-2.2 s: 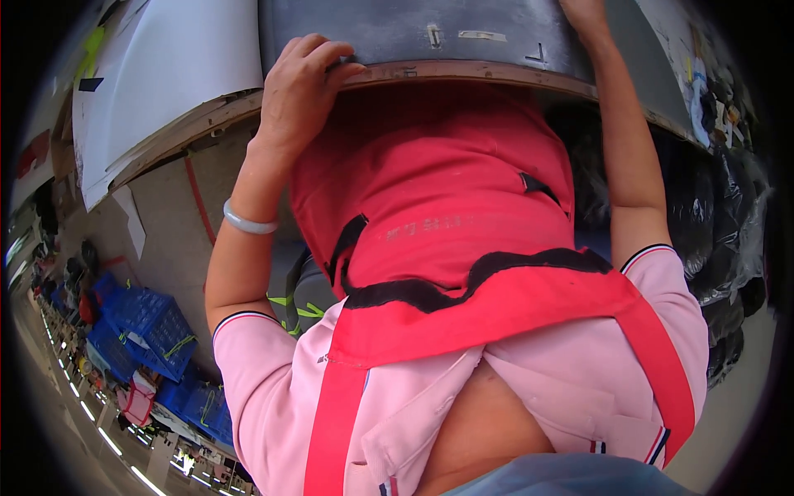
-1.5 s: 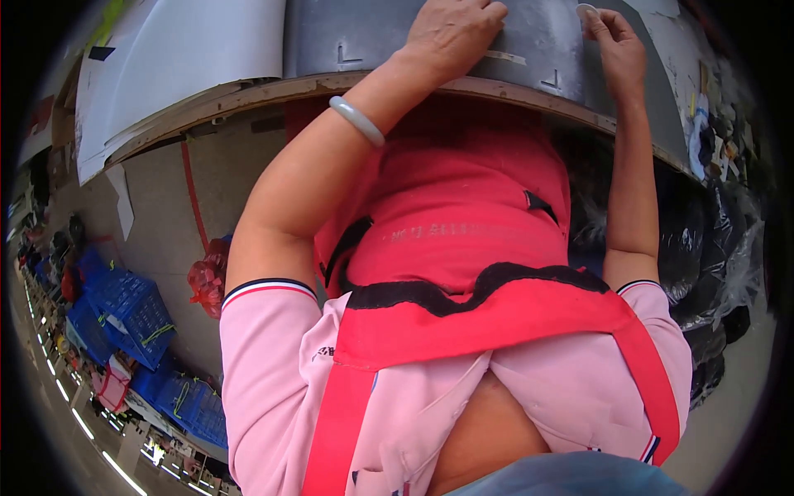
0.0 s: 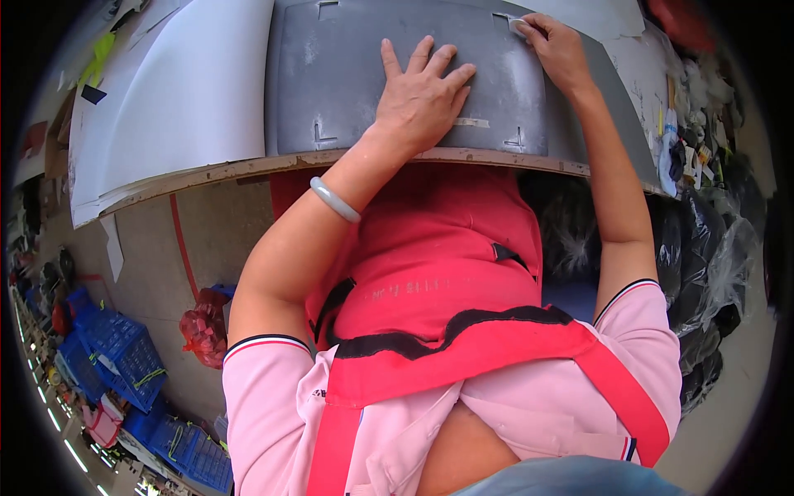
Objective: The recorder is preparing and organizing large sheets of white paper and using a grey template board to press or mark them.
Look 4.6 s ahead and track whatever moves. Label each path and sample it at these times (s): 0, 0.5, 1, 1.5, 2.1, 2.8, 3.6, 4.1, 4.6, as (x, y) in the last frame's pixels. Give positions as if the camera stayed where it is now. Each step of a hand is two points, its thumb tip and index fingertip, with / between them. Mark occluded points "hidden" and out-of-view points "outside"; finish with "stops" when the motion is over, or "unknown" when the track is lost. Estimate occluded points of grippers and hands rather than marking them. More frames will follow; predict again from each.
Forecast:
grey template board with slots: (403, 72) (403, 72) (403, 72) (403, 72) (403, 72) (403, 72) (403, 72) (403, 72) (445, 50)
small white chalk piece: (516, 26) (517, 13) outside outside (340, 1) (340, 123) (332, 87) (556, 40) (548, 22)
large grey sheet with white back: (602, 105) (602, 105) (602, 105) (602, 105) (602, 105) (602, 105) (602, 105) (602, 105) (442, 129)
right hand: (518, 24)/(521, 23) (512, 13)/(520, 16) outside outside outside (331, 111)/(339, 106) (365, 86)/(372, 72) (554, 40)/(552, 41) (547, 27)/(541, 24)

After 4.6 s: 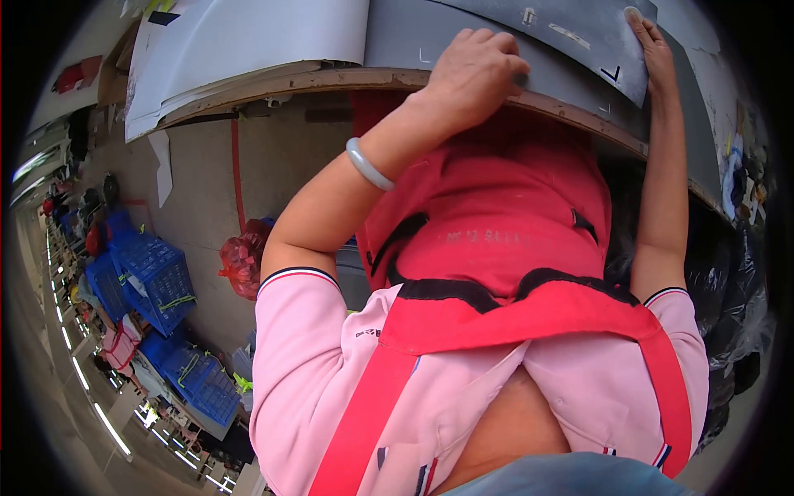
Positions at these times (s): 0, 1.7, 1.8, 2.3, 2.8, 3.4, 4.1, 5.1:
grey template board with slots: (540, 15) (554, 39) (543, 29) (533, 26) (518, 38) (509, 50) (506, 47) (493, 34)
small white chalk piece: (631, 14) (669, 85) (661, 70) (648, 50) (626, 30) hidden hidden (639, 44)
large grey sheet with white back: (546, 72) outside (276, 17) (266, 33) (264, 27) stops
left hand: (521, 89)/(526, 72) (164, 5)/(177, 9) (148, 70)/(157, 74) (161, 72)/(140, 86) (452, 78)/(450, 54) (445, 73)/(431, 58) (444, 73)/(428, 64) (564, 52)/(559, 45)
right hand: (631, 18)/(626, 15) (666, 88)/(659, 81) (658, 73)/(650, 67) (643, 50)/(635, 47) (626, 35)/(626, 33) (620, 36)/(623, 43) (615, 36)/(619, 42) (641, 49)/(641, 45)

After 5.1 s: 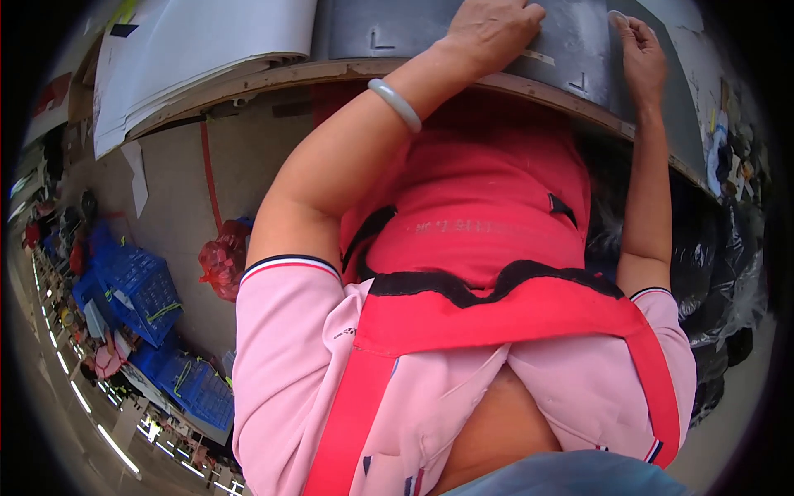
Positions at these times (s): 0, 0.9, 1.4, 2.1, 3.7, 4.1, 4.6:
small white chalk piece: (617, 17) (587, 76) (596, 12) outside outside outside (392, 45)
left hand: (532, 26)/(527, 19) (535, 19)/(531, 4) (531, 27)/(536, 4) (531, 29)/(532, 5) (544, 29)/(541, 2) (546, 22)/outside (542, 30)/(539, 4)
right hand: (618, 22)/(618, 18) (588, 74)/(590, 68) (596, 12)/(593, 15) outside outside outside (380, 36)/(390, 31)

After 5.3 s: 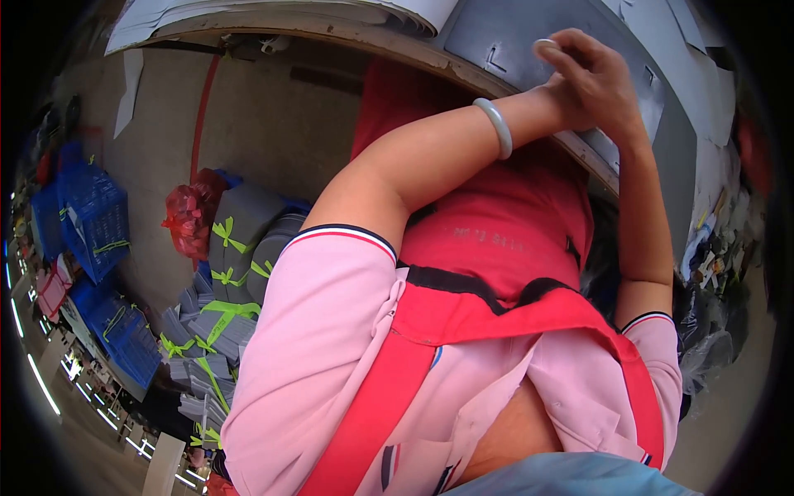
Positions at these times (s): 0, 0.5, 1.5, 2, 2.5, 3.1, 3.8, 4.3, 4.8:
grey template board with slots: (561, 47) (561, 47) (620, 53) (637, 57) (742, 208) (684, 89) (589, 72) (585, 84) (578, 92)
small white chalk piece: (545, 45) (673, 136) (670, 105) (687, 115) (742, 216) (724, 189) (664, 119) (656, 111) hidden
large grey sheet with white back: (676, 149) (676, 149) (544, 66) (559, 77) (549, 27) outside stops
left hand: (618, 91)/(620, 71) (623, 130)/(626, 113) (580, 141)/(579, 133) (619, 170)/(620, 168) (645, 72)/(642, 72) outside outside (515, 93)/(525, 76) (516, 89)/(518, 73)
right hand: (547, 52)/(547, 47) (670, 133)/(670, 133) (671, 108)/(663, 102) (688, 118)/(680, 112) (727, 207)/(731, 193) (725, 193)/(712, 169) (663, 122)/(657, 120) stops

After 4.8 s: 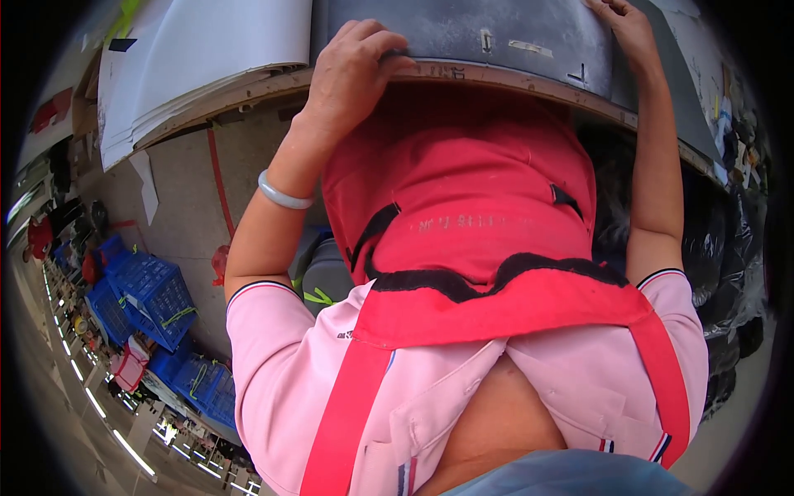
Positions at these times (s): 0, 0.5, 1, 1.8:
left hand: (408, 58)/(400, 43) (406, 58)/(397, 48) (406, 59)/(399, 48) (529, 28)/(515, 19)

